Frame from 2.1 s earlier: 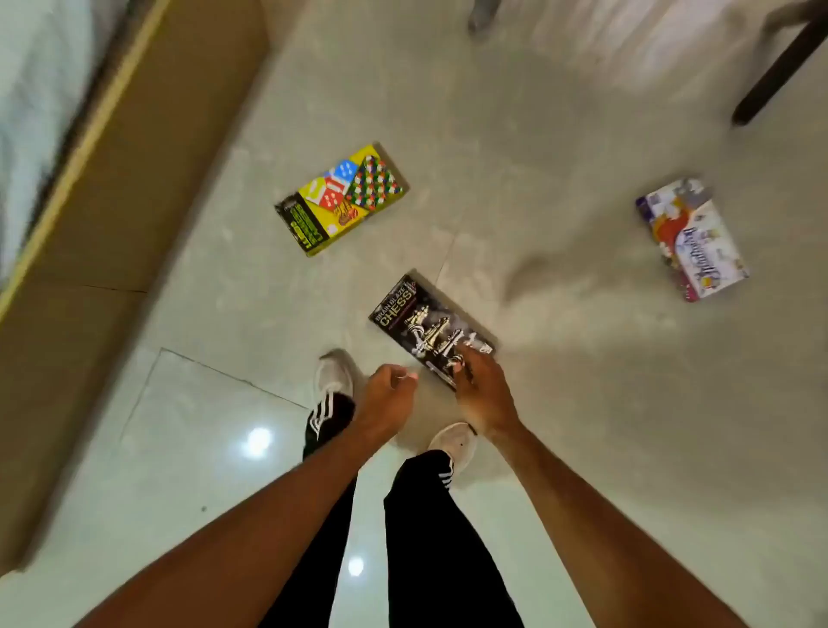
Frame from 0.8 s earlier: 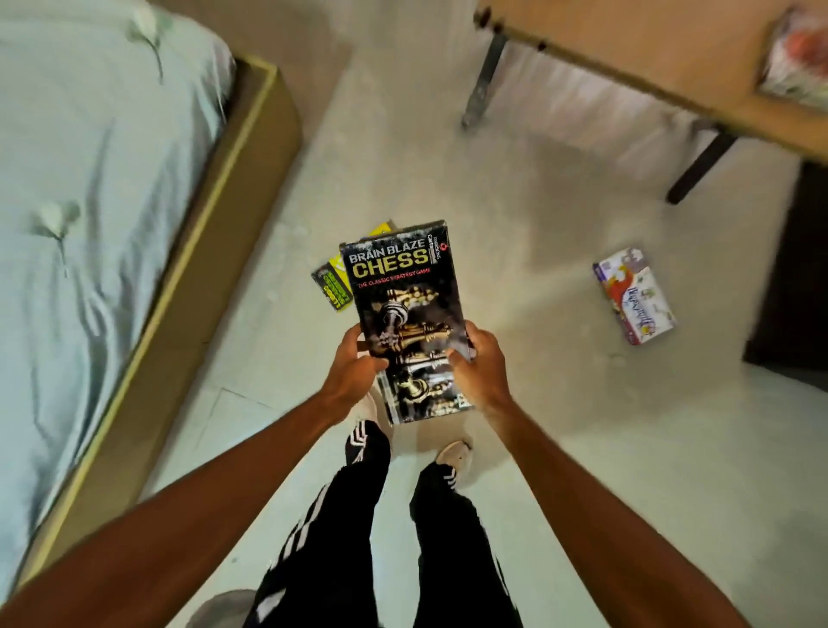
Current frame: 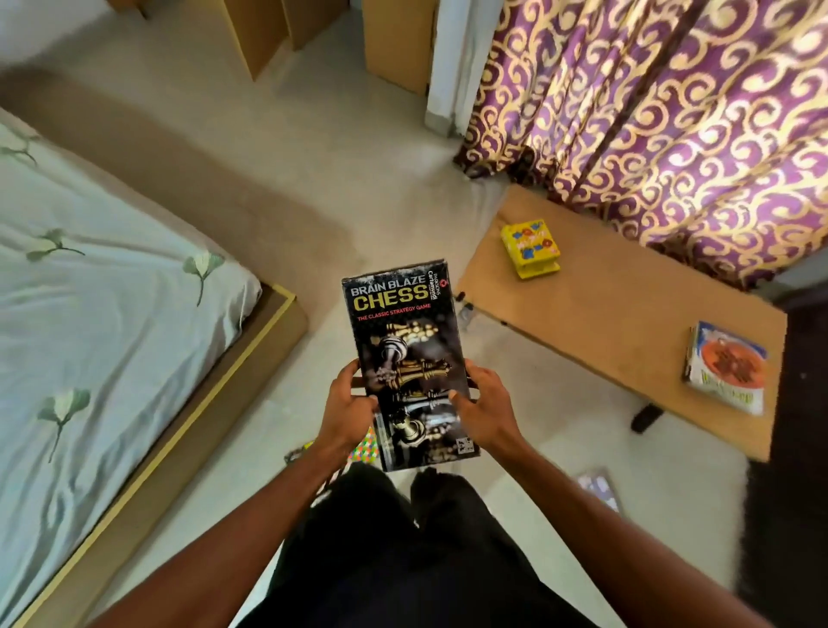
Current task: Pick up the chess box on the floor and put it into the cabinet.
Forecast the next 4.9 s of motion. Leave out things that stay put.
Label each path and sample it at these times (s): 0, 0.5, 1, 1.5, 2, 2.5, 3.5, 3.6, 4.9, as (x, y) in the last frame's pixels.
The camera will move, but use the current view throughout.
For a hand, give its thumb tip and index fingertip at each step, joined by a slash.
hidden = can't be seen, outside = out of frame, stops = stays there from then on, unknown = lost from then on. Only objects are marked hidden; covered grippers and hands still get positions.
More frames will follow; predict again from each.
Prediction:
black chess box: (410, 364) (354, 163) (250, 29) outside outside outside outside outside outside
left hand: (370, 406)/(368, 363) (324, 181)/(311, 154) (221, 35)/(203, 9) outside outside outside outside outside outside
right hand: (457, 395)/(444, 370) (389, 169)/(383, 155) (274, 14)/(277, 10) outside outside outside outside outside outside

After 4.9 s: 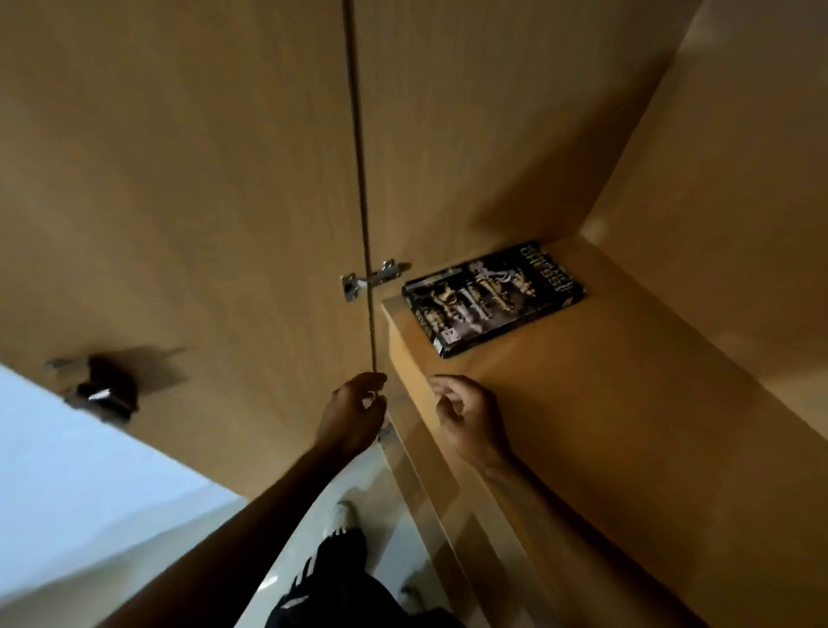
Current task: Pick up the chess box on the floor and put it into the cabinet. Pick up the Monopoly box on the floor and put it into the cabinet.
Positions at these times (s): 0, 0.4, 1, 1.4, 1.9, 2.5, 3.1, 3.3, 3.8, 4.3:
left hand: (379, 397)/(384, 374) (189, 610)/(195, 577) outside unknown
right hand: (441, 399)/(428, 379) (283, 550)/(262, 542) outside unknown

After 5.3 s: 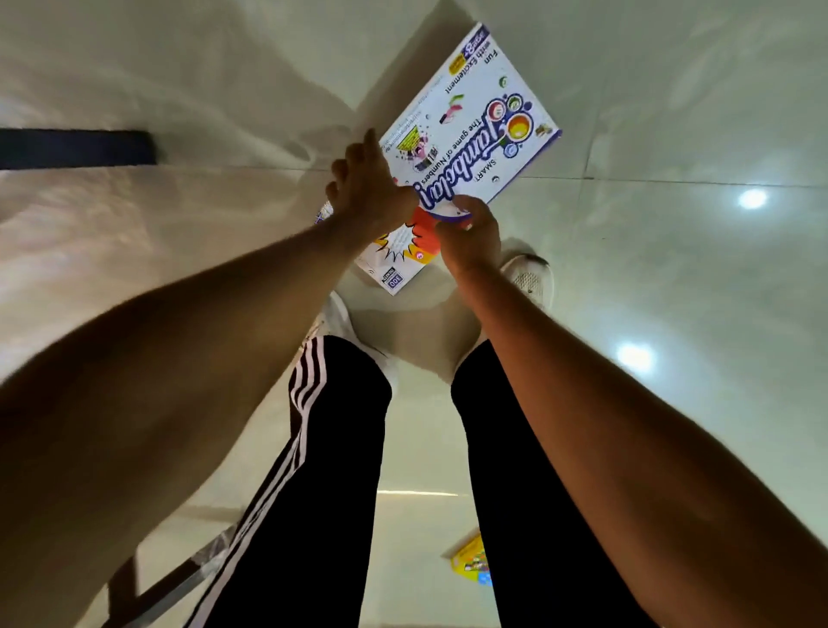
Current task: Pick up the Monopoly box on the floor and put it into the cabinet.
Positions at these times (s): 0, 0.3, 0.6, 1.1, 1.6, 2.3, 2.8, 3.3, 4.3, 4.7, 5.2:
white Tambola game box: (440, 158) (443, 129) outside hidden hidden outside outside outside outside outside outside
left hand: (407, 197)/(377, 142) (390, 193)/(371, 159) (248, 430)/(241, 201) unknown
right hand: (438, 224)/(448, 207) (432, 207)/(447, 171) (503, 274)/(519, 29) unknown

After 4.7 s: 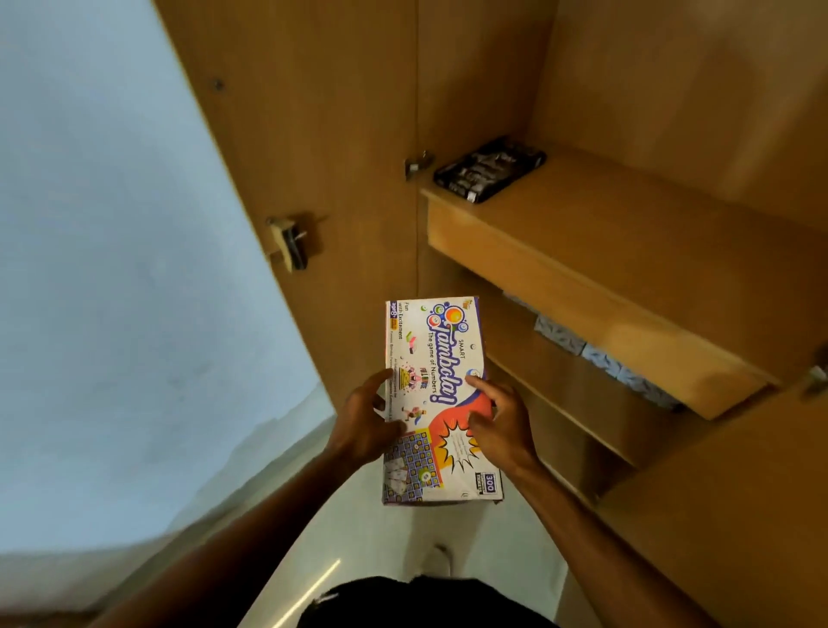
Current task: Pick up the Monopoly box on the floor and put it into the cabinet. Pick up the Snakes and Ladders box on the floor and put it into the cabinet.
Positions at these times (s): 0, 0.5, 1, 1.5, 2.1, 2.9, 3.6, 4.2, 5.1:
white Tambola game box: (440, 399) (499, 194) (524, 115) (527, 100) (526, 99) (482, 146) hidden hidden hidden
left hand: (403, 423)/(389, 370) (466, 236)/(456, 205) (493, 187)/(492, 156) (453, 175)/(466, 152) (465, 177)/(461, 162) (377, 395)/(364, 383) outside unknown
right hand: (474, 418)/(467, 380) (513, 240)/(514, 216) (525, 170)/(527, 153) (507, 186)/(491, 168) (501, 182)/(492, 161) (410, 344)/(393, 339) outside unknown

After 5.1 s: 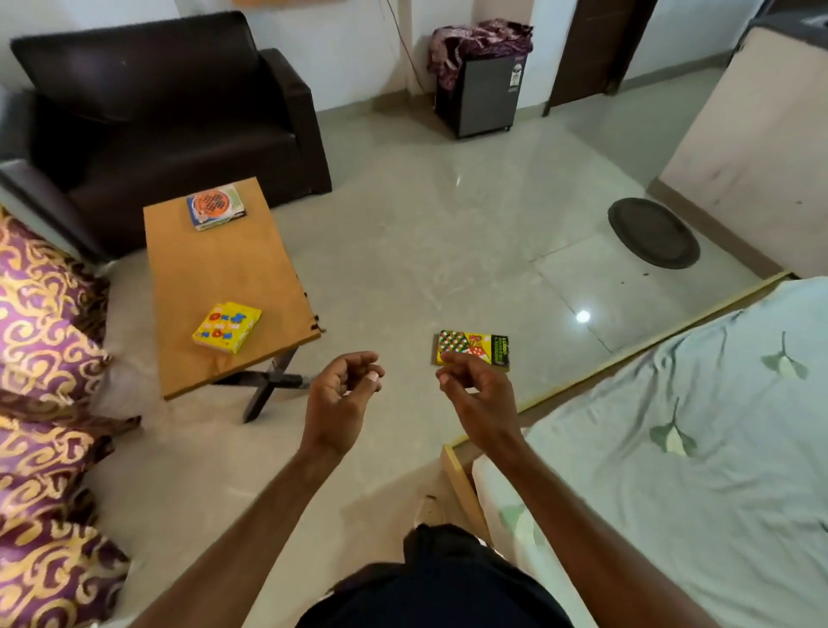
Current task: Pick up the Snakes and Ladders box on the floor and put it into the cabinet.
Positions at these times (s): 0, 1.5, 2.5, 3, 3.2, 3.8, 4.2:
yellow Ludo Snakes and Ladders box: (471, 348) (483, 336) (558, 294) (519, 270) (488, 300) (407, 483) outside
left hand: (372, 379)/(379, 361) (476, 319)/(480, 322) (542, 265)/(556, 268) (520, 214)/(541, 236) (495, 237)/(512, 263) (425, 405)/(437, 446) outside
right hand: (443, 377)/(442, 358) (475, 338)/(482, 340) (534, 290)/(550, 295) (488, 248)/(503, 261) (458, 273)/(469, 288) (370, 434)/(371, 470) outside

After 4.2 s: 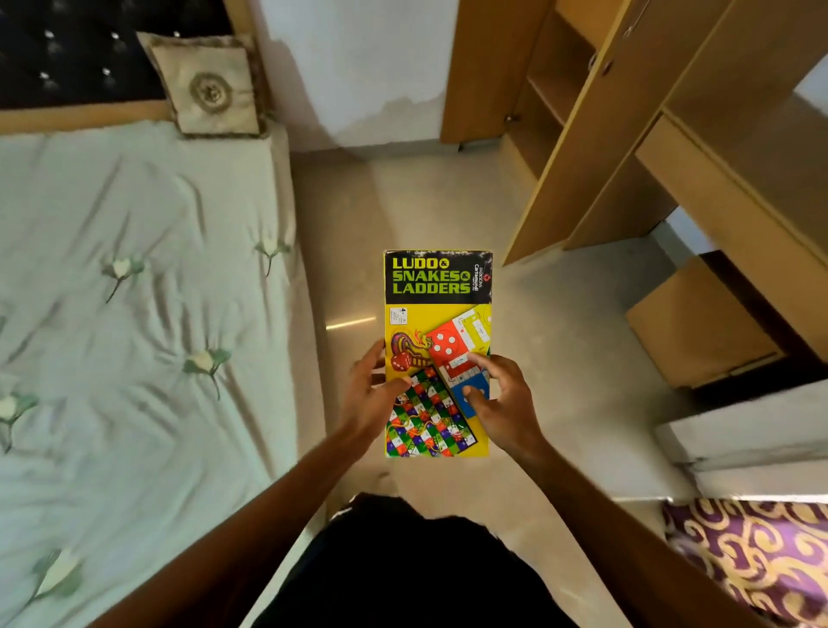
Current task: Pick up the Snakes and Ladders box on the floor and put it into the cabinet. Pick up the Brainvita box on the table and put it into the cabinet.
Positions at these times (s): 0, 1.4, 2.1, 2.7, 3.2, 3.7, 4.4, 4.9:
yellow Ludo Snakes and Ladders box: (437, 354) (477, 83) (572, 44) (612, 8) outside outside outside outside
left hand: (408, 381)/(403, 348) outside outside outside outside outside outside (508, 2)/outside
right hand: (470, 390)/(470, 356) (493, 9)/outside outside outside outside outside outside outside

